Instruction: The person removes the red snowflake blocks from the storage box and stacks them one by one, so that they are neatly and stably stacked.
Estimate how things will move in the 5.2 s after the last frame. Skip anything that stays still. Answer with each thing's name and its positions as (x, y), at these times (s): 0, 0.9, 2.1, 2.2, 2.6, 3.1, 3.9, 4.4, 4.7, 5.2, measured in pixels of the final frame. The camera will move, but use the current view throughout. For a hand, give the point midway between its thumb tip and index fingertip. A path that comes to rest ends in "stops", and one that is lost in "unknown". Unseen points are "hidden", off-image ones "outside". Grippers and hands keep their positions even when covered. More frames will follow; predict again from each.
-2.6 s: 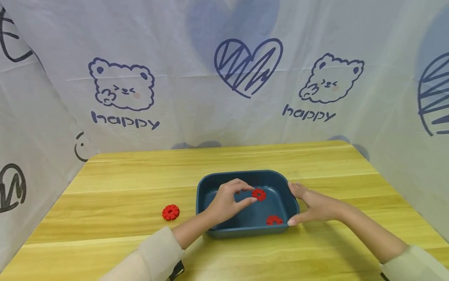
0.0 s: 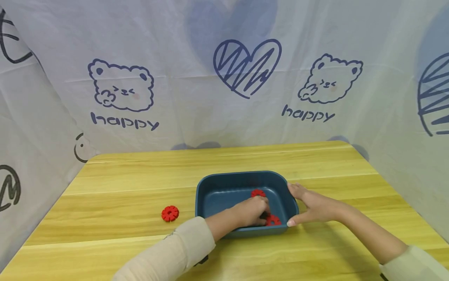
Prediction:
red snowflake block: (273, 222) (260, 215) (234, 198) (231, 197) (218, 196) (200, 194) (176, 199) (169, 209) stops
left hand: (263, 216) (254, 208) (227, 196) (224, 196) (213, 195) (195, 193) (172, 200) (165, 207) stops

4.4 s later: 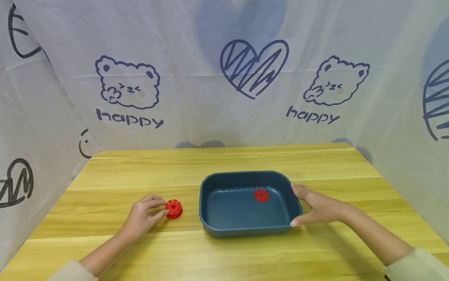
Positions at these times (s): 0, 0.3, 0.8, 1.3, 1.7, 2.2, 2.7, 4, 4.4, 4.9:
left hand: (170, 205) (169, 207) (170, 207) (170, 207) (170, 207) (171, 192) (187, 185) (237, 181) (250, 182) (258, 181)

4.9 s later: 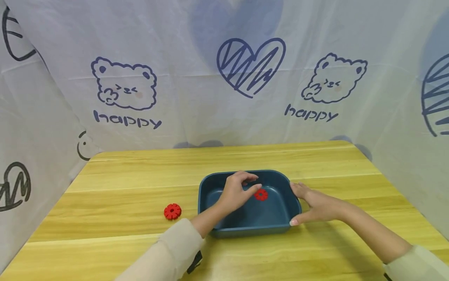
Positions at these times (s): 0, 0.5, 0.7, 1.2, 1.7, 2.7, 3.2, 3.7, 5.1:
red snowflake block: (261, 194) (261, 194) (261, 195) (261, 195) (261, 195) (261, 197) (257, 195) (258, 196) (222, 192)
left hand: (257, 181) (259, 186) (257, 190) (252, 196) (253, 196) (252, 195) (251, 190) (251, 193) (216, 191)

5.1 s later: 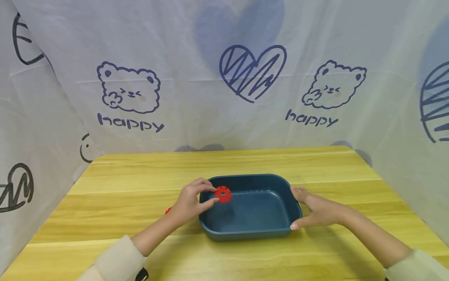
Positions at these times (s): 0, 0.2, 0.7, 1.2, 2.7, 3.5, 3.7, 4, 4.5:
red snowflake block: (223, 194) (216, 196) (196, 198) (184, 202) (173, 213) (174, 214) (174, 214) (174, 213) hidden
left hand: (217, 194) (210, 195) (192, 199) (180, 202) (169, 211) stops

